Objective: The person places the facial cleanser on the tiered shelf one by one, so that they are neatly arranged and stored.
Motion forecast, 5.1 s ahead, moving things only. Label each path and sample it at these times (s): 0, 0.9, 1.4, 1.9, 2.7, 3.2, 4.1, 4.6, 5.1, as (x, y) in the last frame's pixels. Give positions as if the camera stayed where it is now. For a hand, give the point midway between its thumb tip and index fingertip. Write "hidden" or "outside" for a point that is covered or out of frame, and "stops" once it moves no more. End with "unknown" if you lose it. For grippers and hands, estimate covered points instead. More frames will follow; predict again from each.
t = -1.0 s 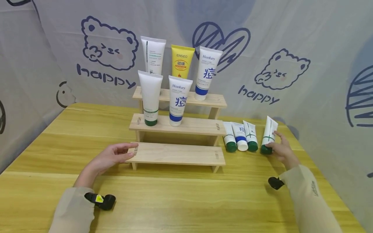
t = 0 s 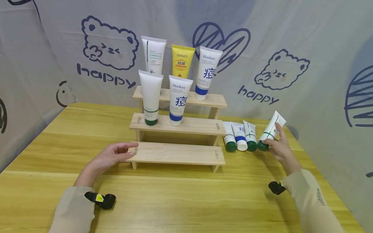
white tube with green cap: (271, 131) (264, 126) (254, 121) (244, 116) (228, 105) (218, 102) (205, 103) stops
right hand: (264, 131) (256, 126) (248, 122) (238, 118) (220, 110) (209, 108) (197, 111) (198, 113) (206, 118)

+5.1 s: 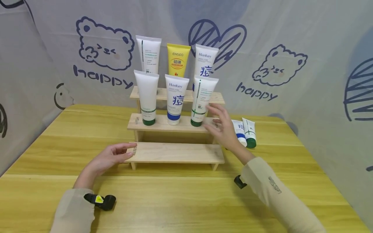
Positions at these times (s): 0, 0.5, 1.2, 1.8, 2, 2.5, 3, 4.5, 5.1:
white tube with green cap: (249, 133) (249, 133) (249, 133) (249, 133) (249, 133) (249, 133) (247, 131) (256, 129) (267, 123)
right hand: (204, 117) (217, 123) (230, 128) (241, 130) (243, 131) (246, 131) (244, 131) (251, 131) (258, 124)

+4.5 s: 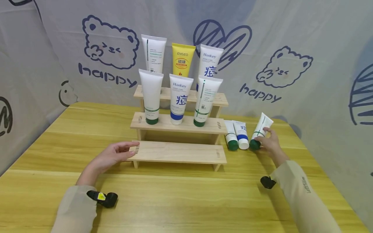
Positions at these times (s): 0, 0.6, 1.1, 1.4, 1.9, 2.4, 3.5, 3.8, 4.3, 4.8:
white tube with green cap: (261, 131) (272, 125) (271, 125) (268, 123) (257, 120) (247, 119) (210, 121) (196, 123) (181, 121) (166, 123)
right hand: (254, 133) (261, 126) (259, 126) (257, 124) (249, 123) (237, 124) (203, 126) (191, 126) (176, 126) (161, 126)

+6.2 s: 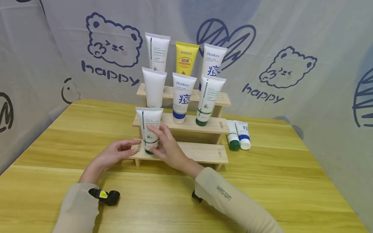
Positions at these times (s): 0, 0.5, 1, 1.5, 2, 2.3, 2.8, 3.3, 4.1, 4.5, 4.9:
right hand: (150, 137) (157, 139) (169, 146) (185, 152) (198, 157) (205, 155) (219, 150) (232, 141) (239, 132) stops

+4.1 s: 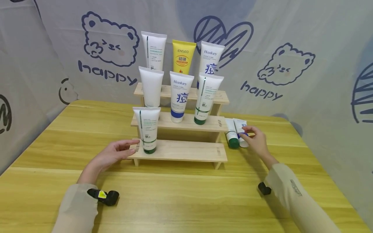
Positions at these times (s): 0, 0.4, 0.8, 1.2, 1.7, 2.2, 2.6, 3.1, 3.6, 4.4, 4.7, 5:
white and blue Hankey tube: (241, 132) (241, 132) (241, 132) (241, 133) (242, 135) (249, 134) (255, 128) (260, 125) (256, 124) (240, 124) (233, 125) (224, 126)
right hand: (238, 131) (239, 129) (238, 130) (237, 130) (239, 134) (245, 132) (248, 129) (250, 125) (245, 125) (232, 126) (225, 129) (215, 131)

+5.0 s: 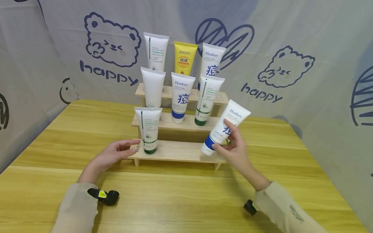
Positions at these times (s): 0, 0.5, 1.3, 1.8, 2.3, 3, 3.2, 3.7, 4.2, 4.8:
white and blue Hankey tube: (225, 127) (205, 126) (182, 130) (179, 131) stops
right hand: (216, 132) (197, 130) (175, 135) (174, 139) (178, 143) (200, 146) (209, 146) (221, 145) (229, 139) (231, 134)

